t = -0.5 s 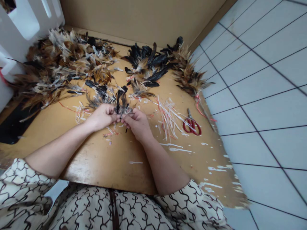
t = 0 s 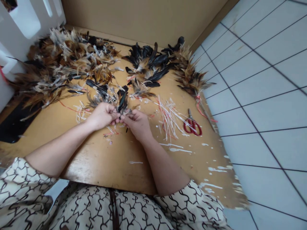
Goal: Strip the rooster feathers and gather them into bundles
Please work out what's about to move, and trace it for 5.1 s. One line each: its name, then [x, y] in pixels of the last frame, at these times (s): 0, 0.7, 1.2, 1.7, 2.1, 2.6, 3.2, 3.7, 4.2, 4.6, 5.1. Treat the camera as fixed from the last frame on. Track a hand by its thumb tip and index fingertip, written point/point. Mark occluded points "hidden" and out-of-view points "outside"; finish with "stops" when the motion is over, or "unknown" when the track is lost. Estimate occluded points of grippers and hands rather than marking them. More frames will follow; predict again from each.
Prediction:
small bunch of brown and black feathers: [123, 104] [126, 106] [130, 103] [137, 102] [133, 103] [130, 104] [129, 105] [128, 106] [133, 104] stops
left hand: [121, 116]/[119, 120] [126, 117]/[118, 114] [129, 115]/[118, 115] [124, 113]/[121, 111] [127, 113]/[125, 118] [124, 115]/[123, 109] [123, 113]/[122, 110] [120, 114]/[123, 112] [127, 113]/[124, 113] stops
right hand: [118, 116]/[124, 117] [118, 117]/[122, 119] [122, 115]/[124, 116] [128, 110]/[133, 112] [124, 112]/[126, 116] [121, 113]/[124, 115] [120, 114]/[124, 116] [118, 115]/[121, 118] [122, 112]/[125, 114] stops

